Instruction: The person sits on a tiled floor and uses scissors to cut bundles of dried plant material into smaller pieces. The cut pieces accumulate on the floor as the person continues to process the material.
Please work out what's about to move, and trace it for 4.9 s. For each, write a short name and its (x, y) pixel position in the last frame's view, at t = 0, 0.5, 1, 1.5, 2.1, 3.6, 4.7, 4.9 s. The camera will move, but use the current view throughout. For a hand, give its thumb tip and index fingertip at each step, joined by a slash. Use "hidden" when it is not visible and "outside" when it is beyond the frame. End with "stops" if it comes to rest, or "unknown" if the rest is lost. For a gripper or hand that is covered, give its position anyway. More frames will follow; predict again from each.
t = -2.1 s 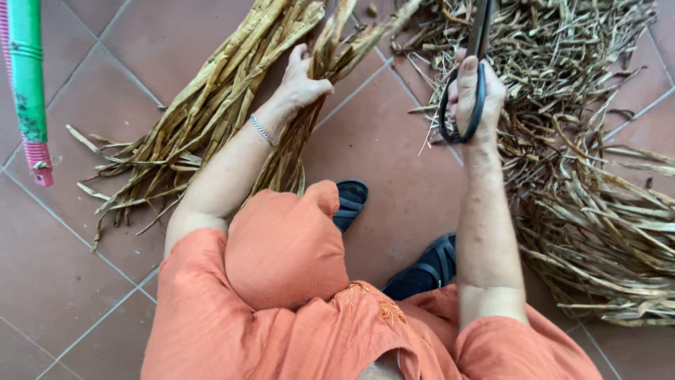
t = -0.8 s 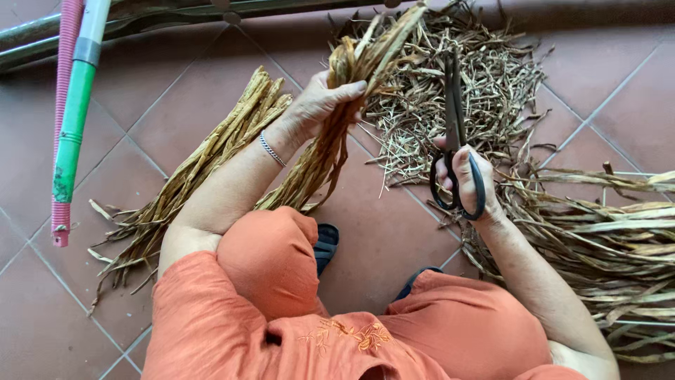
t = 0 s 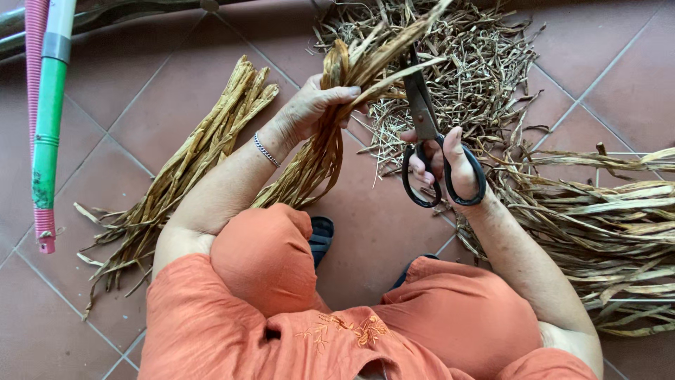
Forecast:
large black-handled scissors: (426, 129) (462, 122) (433, 139) (432, 143) (450, 135) (437, 141) (478, 130) (462, 134)
bundle of long dried golden-brown stalks: (325, 135) (326, 136) (325, 145) (329, 146) (329, 147) (333, 146) (317, 139) (317, 131)
left hand: (354, 89)/(363, 86) (366, 96)/(370, 92) (364, 79)/(369, 92) (366, 79)/(373, 102) (367, 86)/(367, 89) (370, 85)/(372, 88) (366, 95)/(358, 75) (347, 73)/(344, 65)
right hand: (462, 129)/(403, 138) (475, 124)/(438, 124) (424, 153)/(430, 125) (419, 158)/(424, 136) (449, 149)/(435, 135) (422, 158)/(426, 135) (479, 144)/(458, 124) (458, 158)/(442, 132)

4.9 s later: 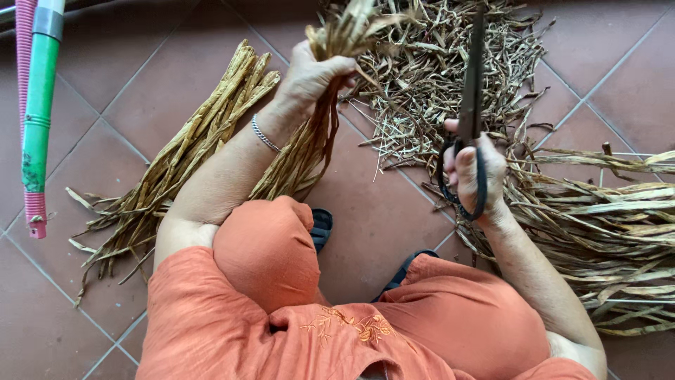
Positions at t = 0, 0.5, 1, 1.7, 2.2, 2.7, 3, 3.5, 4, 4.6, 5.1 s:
large black-handled scissors: (468, 129) (423, 146) (450, 129) (434, 130) (434, 129) (442, 132) (417, 135) (427, 130) (447, 123) (422, 126) (471, 118)
bundle of long dried golden-brown stalks: (320, 121) (325, 117) (329, 120) (334, 125) (335, 127) (330, 122) (331, 125) (333, 132) (331, 127) (325, 139) (327, 127)
left hand: (352, 62)/(349, 53) (338, 49)/(339, 40) (344, 55)/(343, 47) (355, 69)/(355, 62) (356, 69)/(356, 63) (330, 55)/(333, 52) (332, 64)/(337, 63) (340, 79)/(349, 71) (328, 60)/(334, 64) (316, 82)/(332, 83) (327, 58)/(332, 56)
right hand: (464, 154)/(448, 126) (434, 159)/(411, 141) (456, 144)/(430, 134) (421, 149)/(431, 110) (426, 149)/(424, 128) (448, 145)/(426, 132) (432, 147)/(403, 136) (442, 146)/(407, 129) (456, 140)/(426, 130) (450, 138)/(400, 131) (487, 129)/(444, 120)

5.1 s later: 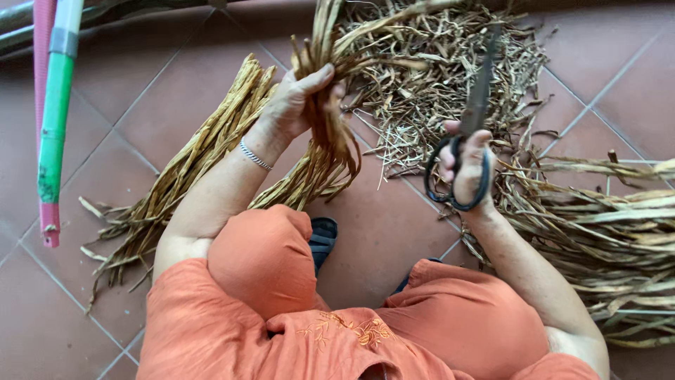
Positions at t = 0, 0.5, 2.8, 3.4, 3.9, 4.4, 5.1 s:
large black-handled scissors: (471, 125) (425, 148) (442, 141) (449, 142) (450, 141) (451, 154) (447, 155)
bundle of long dried golden-brown stalks: (330, 135) (332, 131) hidden (243, 151) (266, 182) (277, 176) (286, 174)
right hand: (487, 136)/(445, 127) (435, 168)/(414, 140) (428, 153)/(429, 153) (435, 154)/(437, 153) (436, 155)/(437, 153) (439, 168)/(441, 164) (434, 170)/(437, 165)

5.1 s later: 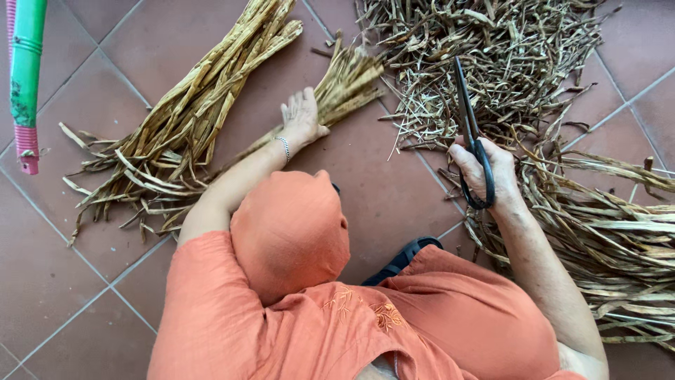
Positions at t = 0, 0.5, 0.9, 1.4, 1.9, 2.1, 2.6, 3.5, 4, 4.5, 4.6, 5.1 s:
large black-handled scissors: (470, 135) (482, 124) (560, 59) (536, 69) (505, 74) (568, 67) (484, 41) (455, 25) (578, 23) (545, 52) (520, 58) (532, 17)
bundle of long dried golden-brown stalks: (290, 129) (297, 110) (349, 64) (357, 87) (353, 77) (353, 69) (360, 76) (354, 73) (381, 87) (383, 51) (384, 51) (406, 62)
left hand: (326, 130)/(310, 99) (319, 116)/(322, 96) (385, 52)/(379, 50) (393, 76)/(393, 61) (382, 68)/(392, 37) (375, 71)/(393, 39) (391, 74)/(402, 30) (394, 69)/(405, 39) (410, 90)/(414, 81) (418, 7)/(418, 18) (418, 3)/(418, 11) (441, 52)/(448, 42)
right hand: (453, 150)/(456, 144) (463, 140)/(468, 133) (542, 72)/(529, 70) (513, 50)/(517, 75) (493, 98)/(511, 67) (536, 72)/(550, 83) (459, 63)/(488, 15) (442, 52)/(460, 12) (554, 4)/outside (557, 63)/(519, 55) (530, 74)/(492, 62) (473, 52)/(501, 15)

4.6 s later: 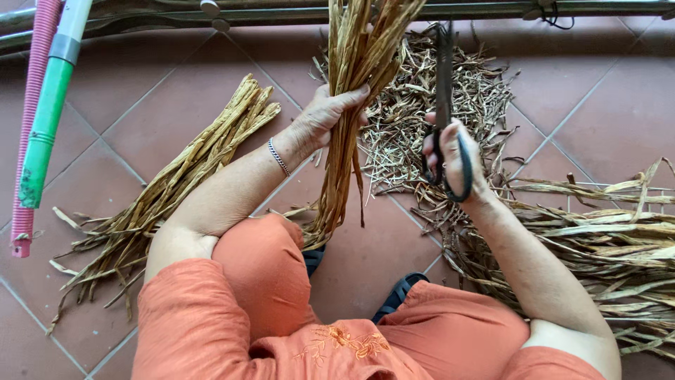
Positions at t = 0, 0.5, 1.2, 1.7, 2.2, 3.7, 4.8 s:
large black-handled scissors: (444, 116) (444, 89) (451, 107) (424, 117) (425, 120) (437, 121) (423, 132)
bundle of long dried golden-brown stalks: (345, 121) (362, 127) (349, 121) (350, 128) stops
left hand: (364, 87)/(366, 92) (386, 118)/(391, 111) (371, 98)/(371, 97) (374, 103)/(373, 103) (376, 107)/(376, 105) (372, 108)/(373, 106) (370, 99)/(371, 103)
right hand: (453, 127)/(427, 121) (409, 116)/(424, 90) (451, 110)/(430, 111) (435, 126)/(404, 125) (429, 129)/(405, 134) (440, 133)/(416, 131) (435, 146)/(407, 137)

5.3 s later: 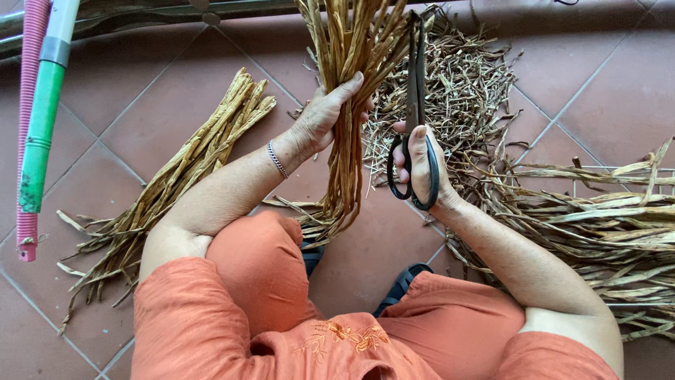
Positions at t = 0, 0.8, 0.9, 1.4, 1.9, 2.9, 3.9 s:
large black-handled scissors: (416, 118) (421, 115) (422, 112) (428, 107) (415, 117) (465, 75) (424, 106)
bundle of long dried golden-brown stalks: (347, 118) (349, 121) (349, 121) (348, 126) (349, 125) (359, 127) (353, 124)
left hand: (358, 75)/(366, 85) (364, 91)/(369, 95) (367, 96)/(368, 95) (370, 103)/(369, 96) (371, 103)/(374, 95) (381, 119)/(381, 95) (375, 108)/(374, 86)
right hand: (422, 128)/(396, 129) (424, 126)/(403, 126) (425, 125)/(403, 124) (431, 116)/(409, 121) (418, 129)/(402, 123) (433, 90)/(441, 82) (426, 114)/(408, 123)

